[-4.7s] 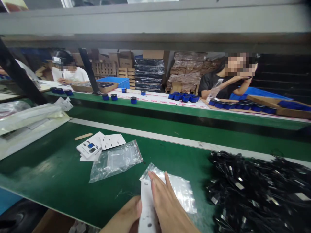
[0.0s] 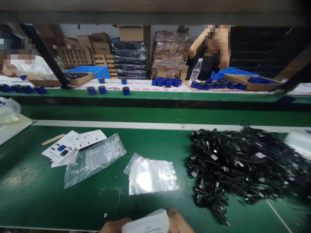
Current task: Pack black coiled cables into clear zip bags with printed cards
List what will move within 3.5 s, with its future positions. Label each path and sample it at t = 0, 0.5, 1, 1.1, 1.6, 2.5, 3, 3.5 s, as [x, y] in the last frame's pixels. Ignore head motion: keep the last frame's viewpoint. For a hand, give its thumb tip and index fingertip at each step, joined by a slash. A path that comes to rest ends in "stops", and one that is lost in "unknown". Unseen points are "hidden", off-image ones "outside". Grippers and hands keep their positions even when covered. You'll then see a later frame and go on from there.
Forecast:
stack of white printed cards: hidden [144, 214] [146, 197] [146, 195] [159, 140] stops

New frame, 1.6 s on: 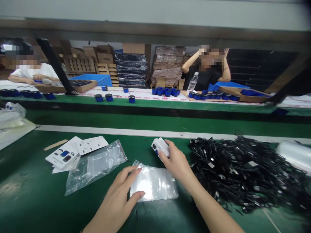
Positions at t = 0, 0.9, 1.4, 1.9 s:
left hand: [139, 188]/[142, 170] [143, 201]/[147, 186] [137, 201]/[144, 191] [138, 200]/[146, 189]
right hand: [160, 152]/[163, 142] [184, 183]/[192, 163] [160, 201]/[158, 185] [169, 171]/[160, 161]

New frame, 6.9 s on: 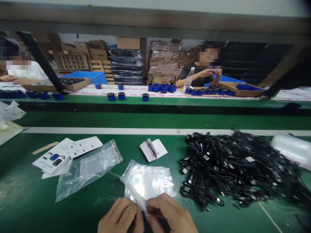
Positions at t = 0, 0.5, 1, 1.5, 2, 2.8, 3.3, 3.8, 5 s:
small clear zip bag: hidden [129, 193] [129, 186] [130, 187] [131, 193] [137, 213] [139, 219] [138, 217] [134, 202]
white printed card: hidden [125, 190] [128, 184] [128, 185] [129, 188] [133, 208] [136, 218] [136, 218] [131, 201]
black coiled cable: hidden [206, 193] [208, 192] [202, 193] [157, 201] [142, 207] [139, 212] [137, 216] [134, 203]

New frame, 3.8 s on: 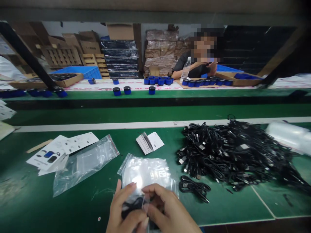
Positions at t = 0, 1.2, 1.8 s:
small clear zip bag: [135, 207] [131, 194] [134, 204]
white printed card: [132, 208] [127, 193] [133, 210]
black coiled cable: [133, 206] [130, 194] [132, 208]
right hand: [146, 211]/[141, 203] [145, 191]/[147, 189] [146, 187]/[149, 195]

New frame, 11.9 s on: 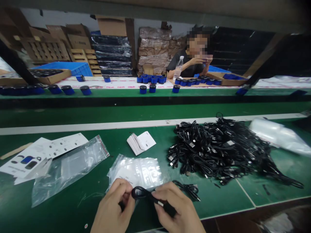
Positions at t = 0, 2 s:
small clear zip bag: [121, 186] [134, 195]
white printed card: [122, 184] [131, 193]
black coiled cable: [153, 198] [137, 196]
left hand: [134, 190]/[132, 201] [135, 212]/[136, 221]
right hand: [161, 204]/[152, 196] [143, 208]/[144, 212]

